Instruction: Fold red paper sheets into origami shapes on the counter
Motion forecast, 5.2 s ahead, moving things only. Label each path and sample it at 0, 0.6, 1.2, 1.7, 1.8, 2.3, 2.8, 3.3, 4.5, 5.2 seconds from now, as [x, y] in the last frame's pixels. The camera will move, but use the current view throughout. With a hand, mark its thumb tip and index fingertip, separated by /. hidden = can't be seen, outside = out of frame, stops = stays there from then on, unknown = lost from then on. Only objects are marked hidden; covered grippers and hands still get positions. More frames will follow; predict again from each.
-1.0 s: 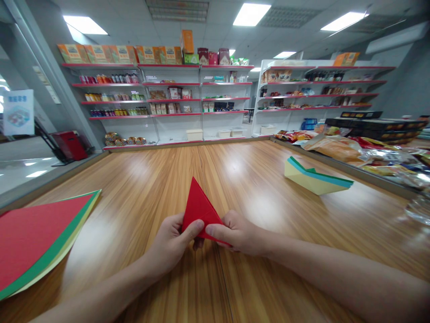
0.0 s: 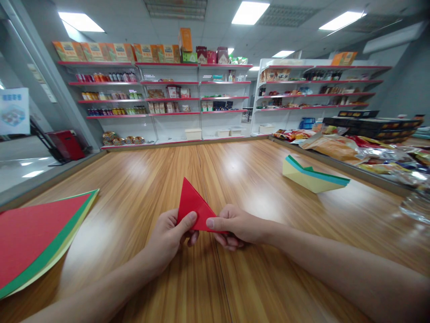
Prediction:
folded red origami paper: [196, 207] [195, 210] [194, 208] [196, 211] [196, 212] [196, 210] [200, 219] [200, 216] [201, 220] [209, 241]
left hand: [199, 213]/[197, 230] [198, 215]/[195, 234] [196, 215]/[193, 231] [198, 215]/[195, 233] [200, 216]/[195, 234] [198, 212]/[192, 232] [198, 222]/[195, 241] [198, 217]/[197, 235] [201, 222]/[196, 246] [210, 240]/[207, 262]
right hand: [207, 221]/[226, 246] [210, 231]/[234, 251] [213, 234]/[239, 240] [214, 233]/[234, 258] [214, 238]/[233, 261] [213, 231]/[238, 242] [211, 231]/[230, 256] [210, 229]/[226, 255] [209, 234]/[226, 256] [210, 236]/[236, 262]

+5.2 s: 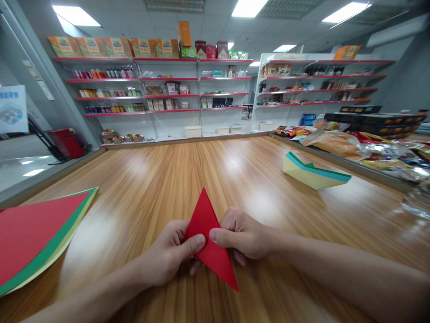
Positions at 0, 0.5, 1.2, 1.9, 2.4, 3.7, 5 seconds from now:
folded red origami paper: [209, 238] [212, 250] [210, 232] [198, 209] [192, 206] [194, 211] [195, 209]
left hand: [209, 237]/[207, 258] [213, 245]/[205, 272] [209, 225]/[202, 248] [193, 206]/[189, 229] [189, 204]/[188, 226] [192, 207]/[190, 227] [190, 208]/[191, 228]
right hand: [210, 233]/[236, 259] [211, 224]/[231, 247] [213, 201]/[225, 229] [214, 226]/[230, 244] [205, 229]/[229, 243] [204, 252]/[227, 278] [205, 235]/[227, 262]

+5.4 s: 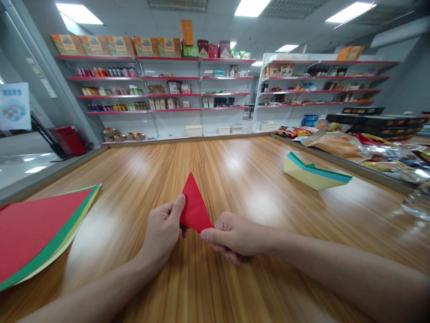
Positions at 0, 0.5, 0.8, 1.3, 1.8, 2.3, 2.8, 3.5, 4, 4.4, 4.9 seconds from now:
folded red origami paper: [194, 206] [189, 219] [188, 223] [188, 221] [201, 243] [204, 243] [206, 261] [209, 261] [211, 252] [212, 227] [210, 215]
left hand: [185, 198]/[187, 222] [178, 191]/[174, 217] [178, 191]/[176, 215] [176, 192]/[173, 216] [193, 201]/[190, 226] [194, 209]/[192, 232] [208, 214]/[205, 243] [208, 213]/[215, 234] [212, 216]/[218, 239] [207, 211]/[210, 227] [206, 212]/[206, 221]
right hand: [201, 234]/[228, 255] [200, 251]/[228, 257] [193, 259]/[223, 278] [197, 254]/[222, 269] [196, 253]/[221, 272] [203, 252]/[231, 262] [204, 235]/[231, 260] [214, 202]/[221, 233] [212, 209]/[223, 240] [217, 200]/[221, 229] [214, 208]/[216, 237]

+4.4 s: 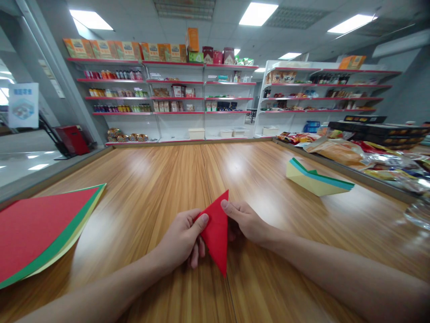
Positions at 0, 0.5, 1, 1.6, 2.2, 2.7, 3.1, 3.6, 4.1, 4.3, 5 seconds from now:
folded red origami paper: [216, 230] [214, 218] [213, 221] [213, 226] [215, 229] [221, 241] [217, 232] [217, 225] [206, 225] [205, 235] [205, 228]
left hand: [211, 213]/[214, 230] [211, 214]/[209, 223] [216, 222]/[215, 229] [215, 222]/[218, 255] [218, 229]/[219, 259] [217, 236]/[223, 258] [216, 228]/[215, 253] [216, 216]/[220, 240] [215, 216]/[214, 205] [210, 214]/[209, 199] [211, 214]/[210, 202]
right hand: [221, 202]/[224, 232] [219, 211]/[219, 240] [214, 228]/[221, 249] [216, 217]/[210, 214] [217, 230]/[212, 235] [217, 232]/[207, 234] [215, 224]/[211, 222] [218, 206]/[216, 233] [210, 235]/[207, 234] [205, 246]/[199, 234] [207, 243]/[202, 231]

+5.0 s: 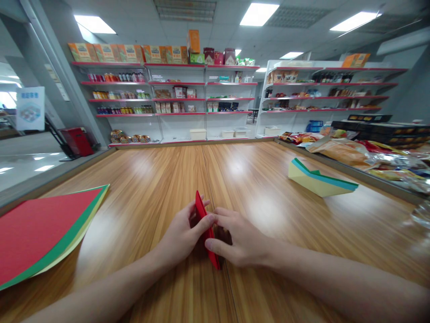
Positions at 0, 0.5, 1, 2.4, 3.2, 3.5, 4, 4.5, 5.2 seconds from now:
folded red origami paper: [207, 229] [204, 215] [209, 235] [212, 221] [208, 212] [211, 227] [209, 225] [202, 238] [208, 220]
left hand: [213, 215]/[211, 202] [210, 211]/[209, 202] [214, 217]/[212, 199] [206, 215]/[214, 201] [204, 219]/[216, 210] [201, 227]/[217, 229] [210, 218]/[215, 205] [202, 224]/[209, 219] [209, 215]/[206, 208]
right hand: [208, 243]/[203, 232] [215, 235]/[214, 242] [207, 238]/[210, 247] [225, 212]/[209, 204] [219, 227]/[211, 197] [210, 252]/[210, 196] [209, 243]/[212, 208] [207, 248]/[204, 216] [213, 225]/[207, 215]

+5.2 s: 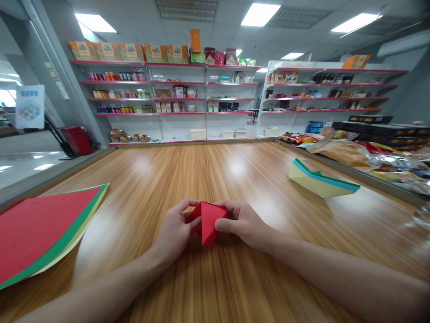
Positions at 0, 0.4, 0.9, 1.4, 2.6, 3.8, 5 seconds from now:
folded red origami paper: [209, 221] [210, 226] [210, 231] [214, 226] [218, 222] [212, 228] [211, 227]
left hand: [210, 215]/[207, 208] [216, 223]/[217, 225] [212, 228]/[206, 204] [200, 208]/[212, 210] [210, 212]/[214, 219] [212, 218]/[211, 229] [210, 219]/[210, 230]
right hand: [214, 225]/[208, 215] [213, 230]/[210, 219] [212, 251]/[202, 227] [211, 231]/[209, 225] [215, 213]/[214, 219] [215, 220]/[224, 242] [216, 220]/[227, 241]

